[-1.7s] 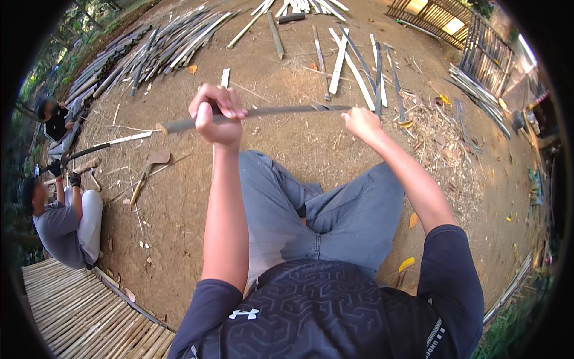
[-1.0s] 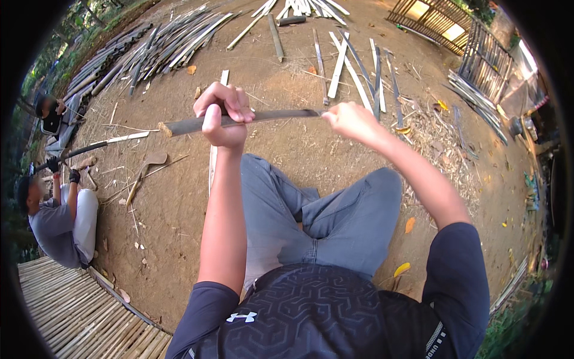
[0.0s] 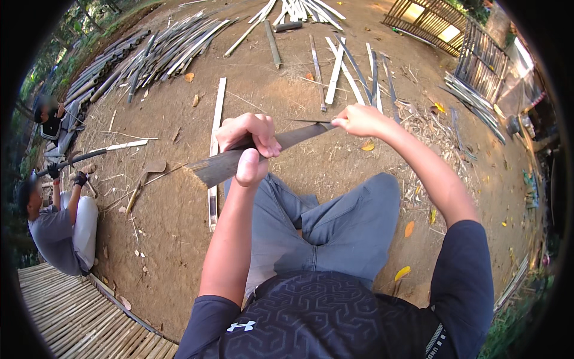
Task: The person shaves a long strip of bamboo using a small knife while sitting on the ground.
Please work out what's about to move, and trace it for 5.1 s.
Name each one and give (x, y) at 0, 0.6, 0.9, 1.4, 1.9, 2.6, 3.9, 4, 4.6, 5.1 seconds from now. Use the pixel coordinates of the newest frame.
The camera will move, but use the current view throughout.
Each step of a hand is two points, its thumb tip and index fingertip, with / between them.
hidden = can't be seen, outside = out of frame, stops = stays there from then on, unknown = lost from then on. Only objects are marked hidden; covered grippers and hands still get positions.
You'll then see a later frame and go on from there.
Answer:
long bamboo strip: (285, 139) (286, 140) (265, 133) (274, 97) (307, 102) (310, 100) (282, 127) (282, 126) (274, 132) (276, 133)
small yellow-handled knife: (326, 122) (342, 122) (355, 125) (365, 138) (366, 143) (353, 142) (307, 139) (314, 132) (295, 136) (308, 139)
left hand: (253, 148)/(261, 140) (252, 147)/(259, 141) (221, 126)/(234, 129) (229, 66)/(251, 80) (279, 78)/(290, 89) (260, 73)/(279, 93) (219, 115)/(229, 128) (220, 113)/(230, 126) (214, 123)/(223, 134) (214, 123)/(224, 135)
right hand: (335, 121)/(338, 123) (347, 122)/(350, 123) (357, 124)/(363, 130) (368, 144)/(360, 151) (369, 146)/(360, 151) (357, 146)/(351, 154) (314, 145)/(316, 152) (318, 140)/(321, 145) (309, 144)/(311, 149) (315, 145)/(319, 150)

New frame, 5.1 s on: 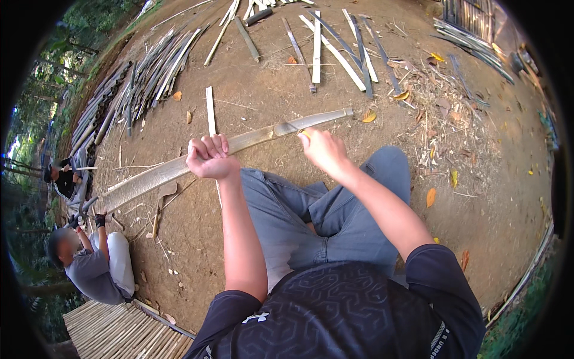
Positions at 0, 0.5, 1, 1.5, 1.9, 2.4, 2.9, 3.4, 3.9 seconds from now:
long bamboo strip: (254, 137) (262, 131) (257, 134) (253, 134) (252, 133) (253, 132) (251, 131) (266, 118) (265, 116)
small yellow-handled knife: (299, 129) (333, 118) (325, 123) (323, 124) (329, 121) (329, 118) (343, 115) (346, 109) (337, 115)
left hand: (191, 147)/(204, 155) (192, 144)/(206, 152) (188, 147)/(199, 156) (185, 147)/(196, 155) (184, 143)/(195, 151) (183, 142)/(195, 151) (185, 144)/(197, 153) (192, 123)/(204, 134) (195, 118)/(205, 131)
right hand: (306, 135)/(313, 138) (329, 126)/(334, 132) (325, 126)/(331, 131) (329, 126)/(336, 134) (335, 125)/(340, 132) (336, 121)/(342, 125) (349, 118)/(355, 122) (348, 115)/(351, 120) (341, 119)/(343, 126)

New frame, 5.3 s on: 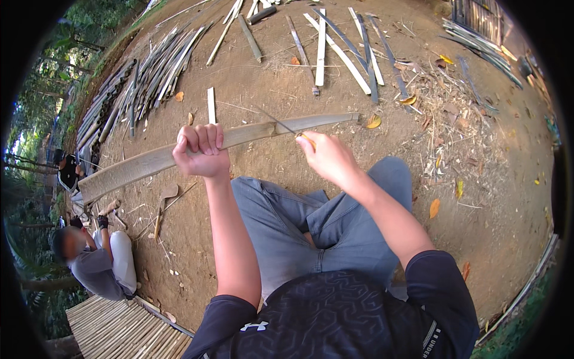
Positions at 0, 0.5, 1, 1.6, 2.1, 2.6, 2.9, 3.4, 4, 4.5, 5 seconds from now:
long bamboo strip: (254, 132) (261, 130) (262, 137) (254, 138) (253, 137) (258, 132) (255, 130) (251, 133) (249, 135) (254, 130) (263, 124)
small yellow-handled knife: (291, 131) (306, 130) (304, 133) (289, 132) (302, 134) (339, 126) (335, 125) (327, 119) (334, 120) (358, 120) (370, 121)
left hand: (181, 138)/(194, 149) (189, 133)/(202, 143) (192, 138)/(205, 148) (184, 142)/(197, 150) (183, 143)/(196, 152) (183, 141)/(194, 151) (179, 137)/(191, 146) (175, 144)/(185, 153) (176, 145)/(187, 155) (176, 141)/(186, 152) (183, 132)/(193, 143)
right hand: (309, 135)/(313, 142) (315, 135)/(321, 139) (314, 137)/(319, 141) (300, 140)/(308, 145) (310, 137)/(317, 142) (334, 130)/(337, 140) (336, 126)/(339, 137) (327, 127)/(331, 134) (336, 126)/(341, 131) (352, 124)/(355, 128) (362, 122)/(366, 128)

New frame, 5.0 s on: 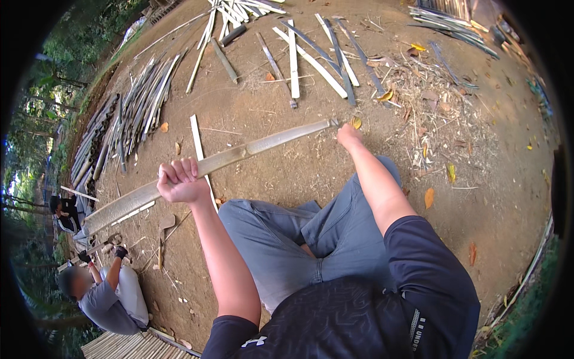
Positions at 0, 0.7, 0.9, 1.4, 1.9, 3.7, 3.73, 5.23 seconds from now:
long bamboo strip: (230, 156) (221, 161) (234, 156) (218, 153) (226, 144) (203, 193) (202, 196) (203, 190)
small yellow-handled knife: (338, 127) (319, 134) (331, 127) (319, 139) (323, 133) (312, 156) (310, 157) (266, 178)
left hand: (159, 178)/(171, 187) (166, 160)/(182, 170) (177, 152)/(192, 163) (178, 154)/(185, 122) (236, 140)/(236, 127) (173, 191)/(202, 178) (172, 194)/(201, 180) (146, 209)/(177, 195)
right hand: (330, 130)/(336, 134) (328, 138)/(331, 146) (330, 135)/(334, 144) (324, 145)/(327, 151) (327, 139)/(326, 147) (317, 160)/(317, 171) (315, 162)/(316, 173) (273, 181)/(281, 185)

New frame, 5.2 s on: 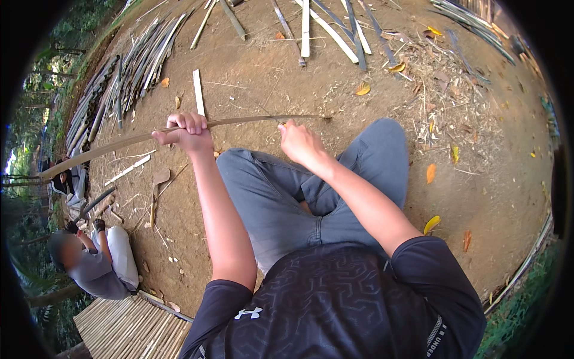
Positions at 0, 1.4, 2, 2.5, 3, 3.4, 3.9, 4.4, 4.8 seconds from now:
small yellow-handled knife: (279, 123) (308, 122) (323, 123) (321, 118) (309, 120) (316, 115) (316, 117) (322, 114) (316, 123)
left hand: (147, 141)/(183, 127) (143, 139)/(180, 125) (145, 134)/(183, 120) (148, 127)/(180, 114) (143, 131)/(171, 122) (146, 128)/(174, 118) (147, 136)/(174, 126) (145, 132)/(176, 122) (143, 145)/(177, 133)
right hand: (286, 127)/(294, 133) (310, 128)/(313, 136) (322, 126)/(323, 132) (318, 119)/(319, 128) (309, 121)/(310, 130) (315, 115)/(317, 123) (316, 115)/(317, 124) (322, 115)/(324, 120) (315, 126)/(320, 129)

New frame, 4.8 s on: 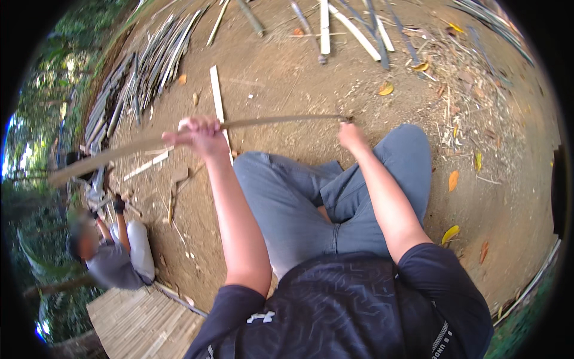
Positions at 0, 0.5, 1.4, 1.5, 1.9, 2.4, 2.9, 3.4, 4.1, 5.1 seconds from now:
long bamboo strip: (226, 125) (220, 130) (217, 93) (226, 91) (217, 109) (217, 140) (228, 150) (242, 155) (261, 149) (256, 152)
small yellow-handled knife: (342, 124) (347, 113) (359, 113) (359, 111) (353, 109) (305, 111) (293, 131) (303, 143) (356, 129) (284, 147)
left hand: (160, 144)/(196, 132) (175, 130)/(212, 121) (203, 87)/(241, 83) (217, 85)/(255, 82) (163, 107)/(195, 90) (176, 141)/(190, 146) (182, 155)/(194, 161) (199, 163)/(210, 168) (233, 152)/(236, 152) (230, 153)/(234, 153)
right hand: (341, 126)/(345, 129) (347, 116)/(350, 128) (360, 115)/(357, 126) (361, 116)/(358, 126) (355, 112)/(356, 126) (311, 117)/(324, 115) (301, 135)/(313, 137) (310, 149)/(317, 146) (361, 136)/(366, 134) (293, 151)/(301, 148)

